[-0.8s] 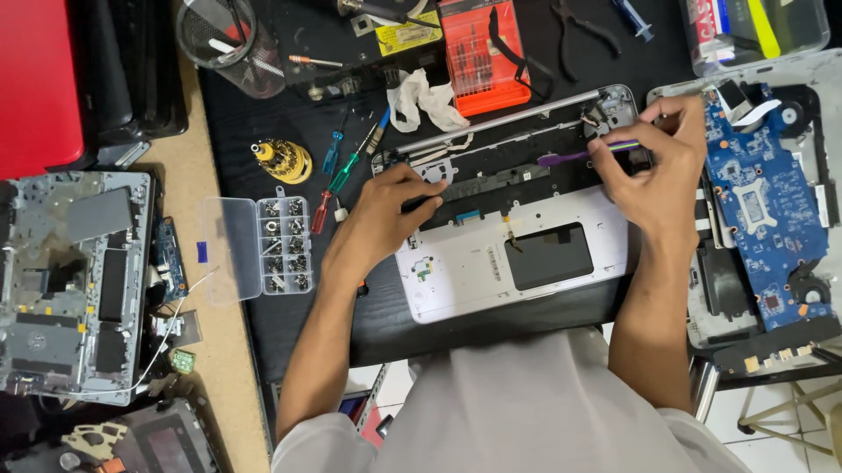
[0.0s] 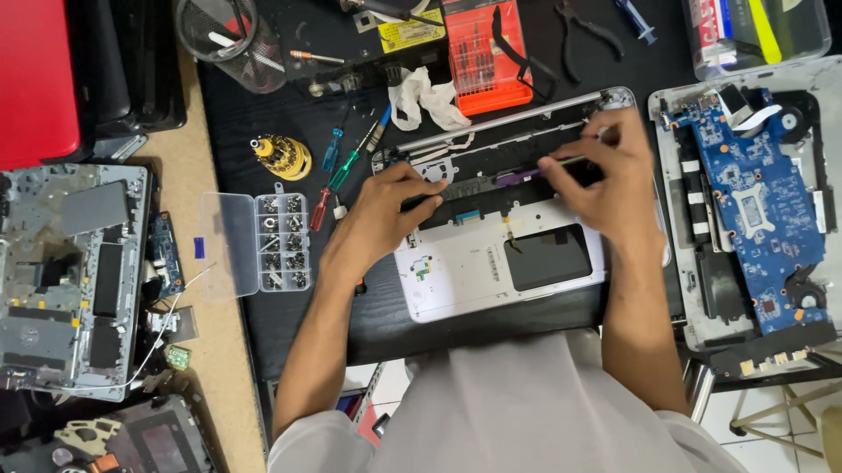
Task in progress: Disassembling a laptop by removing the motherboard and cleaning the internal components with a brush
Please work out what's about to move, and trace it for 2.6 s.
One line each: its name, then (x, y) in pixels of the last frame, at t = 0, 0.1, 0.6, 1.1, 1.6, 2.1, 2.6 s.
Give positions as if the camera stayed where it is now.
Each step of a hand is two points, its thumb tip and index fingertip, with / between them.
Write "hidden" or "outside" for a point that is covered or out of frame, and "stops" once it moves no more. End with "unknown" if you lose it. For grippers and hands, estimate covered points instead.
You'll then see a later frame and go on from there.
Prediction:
small purple brush with green handle: (542, 171) (566, 164) (572, 164) (535, 168) (554, 170) (561, 176) (533, 183)
left hand: (437, 204)/(444, 194) (437, 204)/(445, 193) (438, 203)/(446, 193) (439, 203)/(446, 193) (438, 202)/(448, 192) (443, 201)/(450, 184) (444, 221)/(450, 208)
right hand: (548, 156)/(562, 157) (565, 151)/(578, 153) (576, 150)/(591, 158) (535, 156)/(550, 155) (553, 157)/(569, 159) (560, 160)/(573, 156) (536, 178)/(548, 161)

